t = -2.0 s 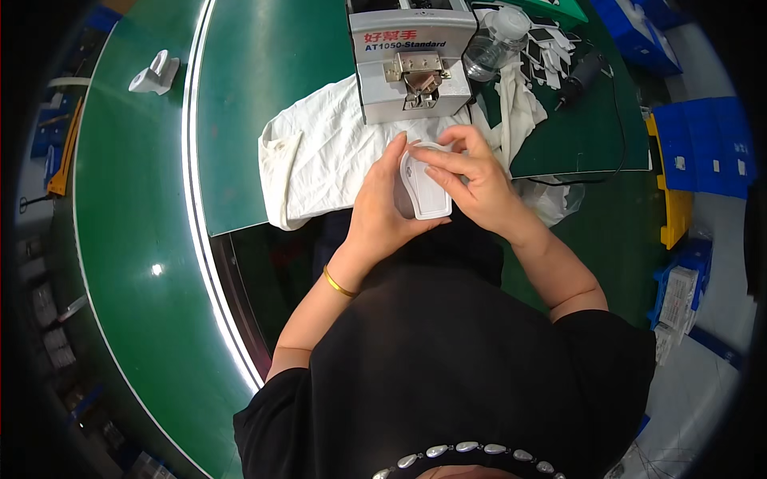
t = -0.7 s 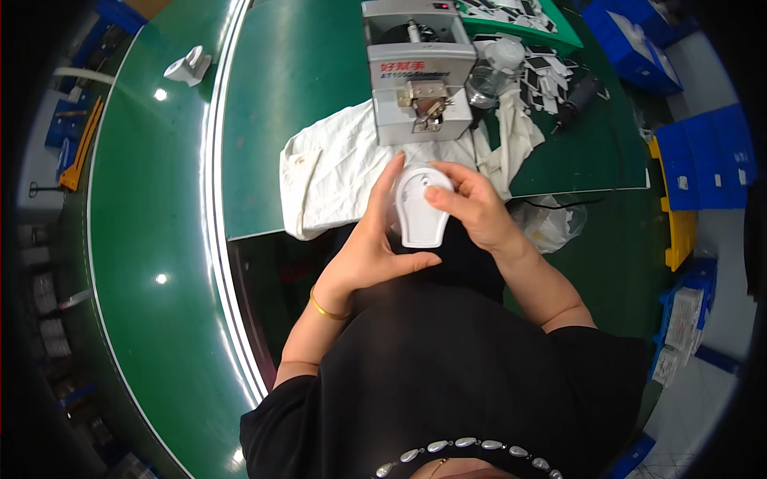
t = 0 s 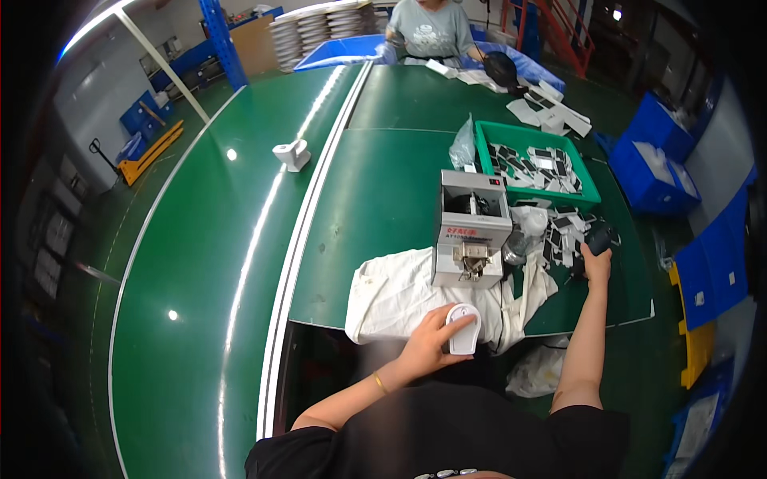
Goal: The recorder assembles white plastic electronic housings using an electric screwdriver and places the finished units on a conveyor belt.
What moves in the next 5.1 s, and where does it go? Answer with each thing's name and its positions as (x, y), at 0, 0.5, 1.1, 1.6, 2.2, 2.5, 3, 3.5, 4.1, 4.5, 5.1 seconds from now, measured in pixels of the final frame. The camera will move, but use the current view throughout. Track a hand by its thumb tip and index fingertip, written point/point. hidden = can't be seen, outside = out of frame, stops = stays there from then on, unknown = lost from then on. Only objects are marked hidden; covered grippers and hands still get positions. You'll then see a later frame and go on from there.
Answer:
dark gray electric screwdriver: (592, 248) (598, 255) (572, 204) (518, 196) (518, 202) (513, 198) (506, 200) (506, 198) (517, 263) (513, 262) (507, 256)
right hand: (582, 245)/(604, 246) (594, 254)/(589, 248) (554, 221)/(560, 184) (497, 224)/(508, 186) (492, 236)/(507, 199) (474, 240)/(492, 197) (473, 223)/(485, 169) (471, 213)/(481, 176) (484, 272)/(499, 240) (478, 272)/(492, 235) (468, 269)/(482, 241)

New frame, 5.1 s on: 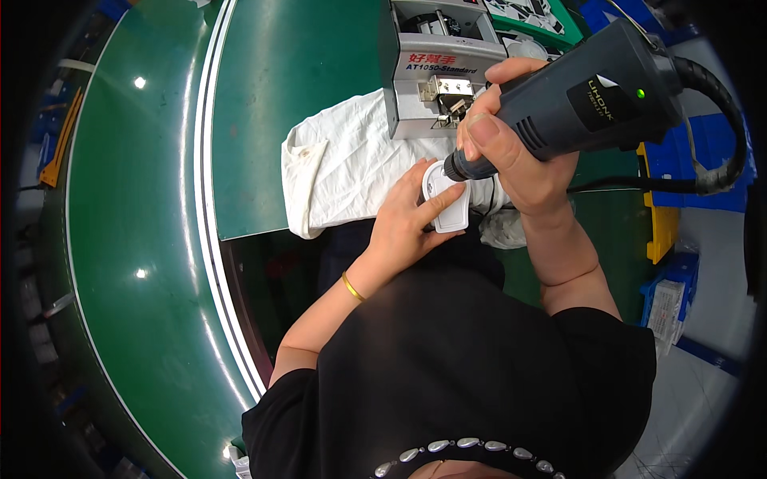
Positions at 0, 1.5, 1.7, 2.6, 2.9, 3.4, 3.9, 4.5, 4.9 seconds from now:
white toilet-shaped plastic housing: (446, 198) (222, 133) (144, 159) (164, 109) stops
white toilet-shaped plastic housing: (240, 463) (240, 463) (240, 463) (220, 423) (200, 407) (438, 188) (443, 203) (429, 197) (428, 199)
dark gray electric screwdriver: (566, 110) (579, 123) (586, 118) stops
white battery cover: hidden hidden hidden hidden hidden hidden hidden (545, 95) (443, 204)
left hand: (452, 231)/(464, 187) (262, 154)/(237, 139) (179, 155)/(164, 168) (196, 393)/(197, 398) (192, 372)/(175, 361) (403, 178)/(417, 162) (458, 240)/(444, 153) (446, 236)/(409, 149) (444, 235)/(411, 153)
right hand: (470, 122)/(489, 77) (579, 101)/(593, 102) (570, 88)/(581, 78) (392, 183)/(385, 167) (384, 194)/(375, 175) (452, 235)/(456, 159) (526, 107)/(524, 104) (540, 92)/(550, 62) (443, 200)/(443, 173)

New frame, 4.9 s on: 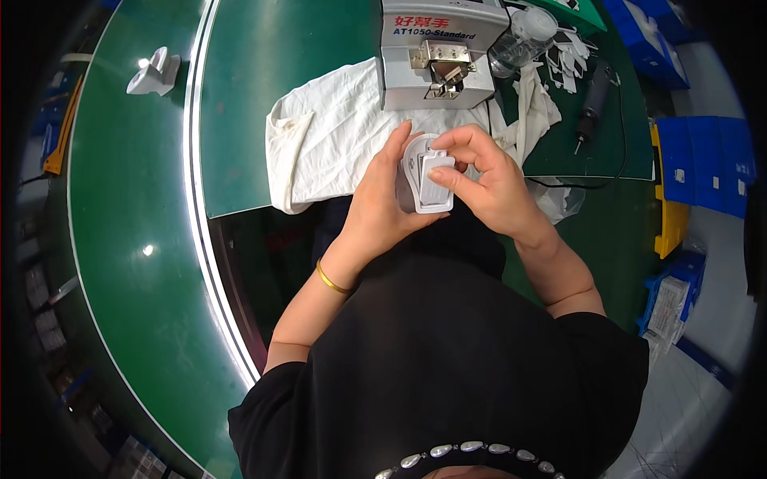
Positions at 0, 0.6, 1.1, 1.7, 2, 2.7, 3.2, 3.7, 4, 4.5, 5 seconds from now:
dark gray electric screwdriver: (593, 102) (593, 102) (593, 102) (596, 101) (603, 102) outside outside outside (572, 8) (588, 100) (567, 86)
white battery cover: (436, 181) (434, 190) (432, 199) (432, 183) (426, 185) (429, 187) (431, 188) (433, 184) stops
left hand: (439, 214)/(404, 126) (444, 230)/(407, 130) (427, 187)/(394, 125) (439, 208)/(422, 139) (434, 212)/(432, 160) unknown
right hand: (436, 176)/(437, 148) (440, 174)/(448, 121) (436, 180)/(442, 125) (585, 90)/(615, 91) (605, 93)/(590, 74) (481, 8)/outside outside (468, 11)/outside (481, 6)/outside (479, 99)/(506, 22) (470, 96)/(489, 35)

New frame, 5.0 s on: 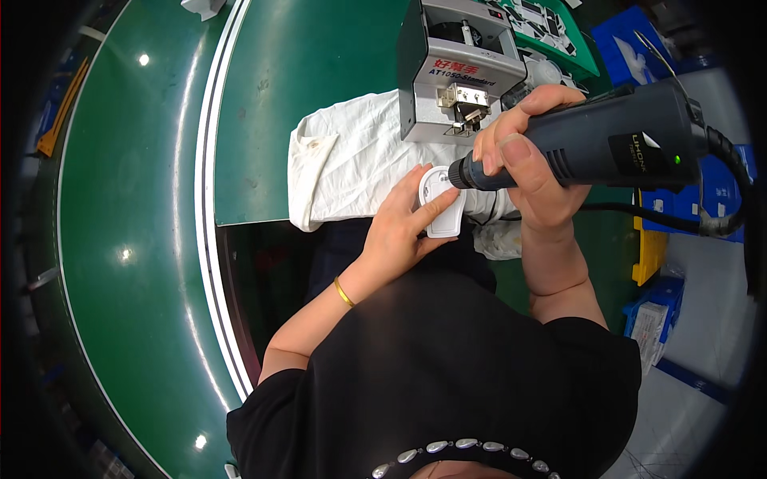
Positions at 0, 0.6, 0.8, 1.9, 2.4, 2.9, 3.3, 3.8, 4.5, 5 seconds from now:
white toilet-shaped plastic housing: (442, 202) (442, 205) (443, 202) (420, 204) (153, 149) (163, 102) stops
white toilet-shaped plastic housing: (231, 472) (231, 472) (231, 472) (231, 472) (231, 472) (231, 472) (231, 472) (152, 382) (448, 157) (477, 189)
dark gray electric screwdriver: (582, 145) (571, 145) (574, 132) (568, 138) (586, 140) stops
left hand: (444, 238)/(458, 191) (444, 239)/(456, 195) (443, 237)/(456, 191) (368, 215)/(387, 193) (170, 154)/(155, 162) (189, 157)/(152, 165) (175, 400)/(165, 414) (140, 359)/(147, 355) (390, 179)/(425, 200) (466, 247)/(438, 135)
right hand: (505, 143)/(526, 95) (479, 151)/(501, 105) (482, 145)/(499, 92) (572, 120)/(584, 124) (549, 120)/(557, 106) (381, 206)/(377, 196) (373, 206)/(369, 194) (374, 206)/(369, 194) (476, 154)/(458, 110) (481, 182)/(467, 152)

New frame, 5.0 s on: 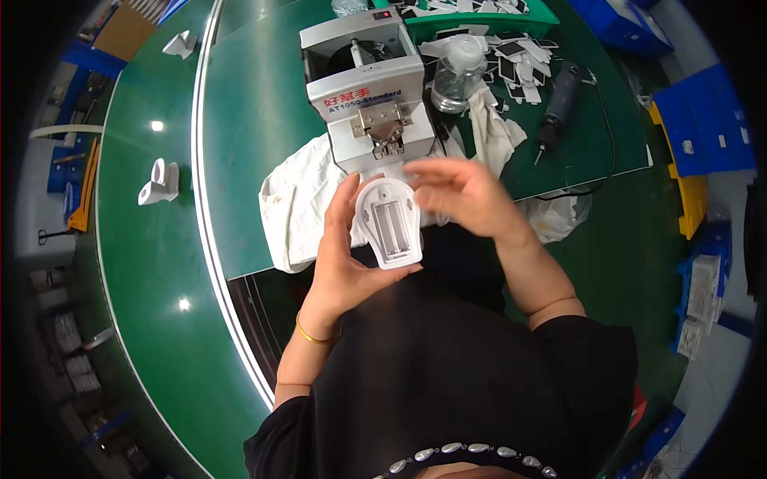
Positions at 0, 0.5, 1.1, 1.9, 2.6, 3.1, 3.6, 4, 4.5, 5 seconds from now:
white toilet-shaped plastic housing: (389, 222) (397, 225) (391, 229) (388, 233) (382, 253) (379, 254) (387, 244) (377, 239) stops
dark gray electric screwdriver: (557, 108) (557, 108) (557, 108) (557, 108) (557, 108) (557, 108) (559, 103) (566, 88) (370, 48) (372, 72)
white battery cover: hidden (509, 70) (518, 96) (402, 235) (409, 258) (401, 255) (404, 239) (397, 238) (400, 236) (404, 234)
left hand: (417, 270)/(352, 173) (420, 261)/(373, 183) (418, 260)/(369, 184) (419, 260)/(372, 186) (408, 290)/(360, 202) (412, 275)/(353, 194) (417, 264)/(387, 199) (409, 259)/(397, 214) (413, 257)/(407, 221) (412, 253)/(407, 216)
right hand: (420, 200)/(404, 171) (500, 74)/(510, 63) (525, 114)/(516, 69) (402, 230)/(391, 206) (410, 246)/(395, 199) (405, 240)/(397, 195) (547, 88)/(559, 92) (578, 82)/(562, 41) (351, 93)/(364, 17) (353, 86)/(351, 25)

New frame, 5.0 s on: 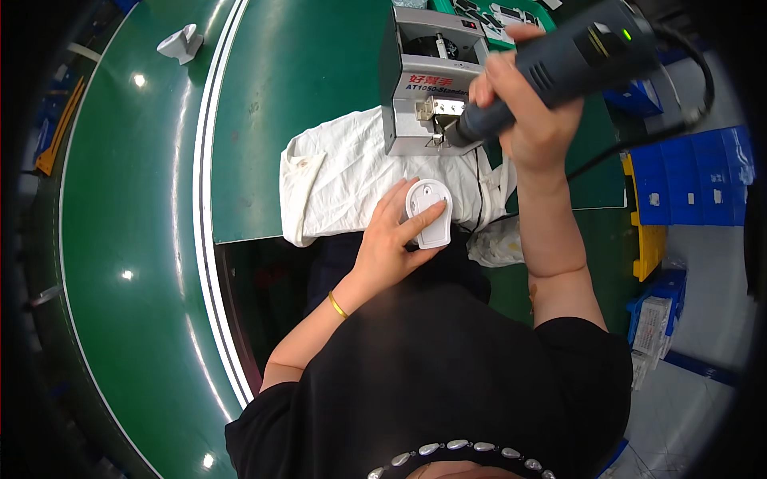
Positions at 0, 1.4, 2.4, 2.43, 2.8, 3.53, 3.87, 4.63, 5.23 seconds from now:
white toilet-shaped plastic housing: (428, 213) (428, 217) (407, 214) (409, 213) (214, 163) (113, 151) stops
dark gray electric screwdriver: (556, 72) (529, 145) (563, 147) (562, 146) (563, 149) (608, 157) stops
left hand: (430, 245)/(443, 204) (433, 249)/(445, 209) (398, 235)/(424, 224) (393, 234)/(419, 222) (217, 186)/(193, 166) (275, 180)/(279, 41) (654, 399)/(704, 360) (593, 398)/(674, 315) (612, 389)/(658, 335)
right hand: (495, 70)/(505, 27) (459, 155)/(477, 105) (558, 128)/(559, 132) (557, 127)/(559, 130) (575, 132)/(584, 132) (379, 186)/(372, 173) (370, 187)/(367, 177) stops

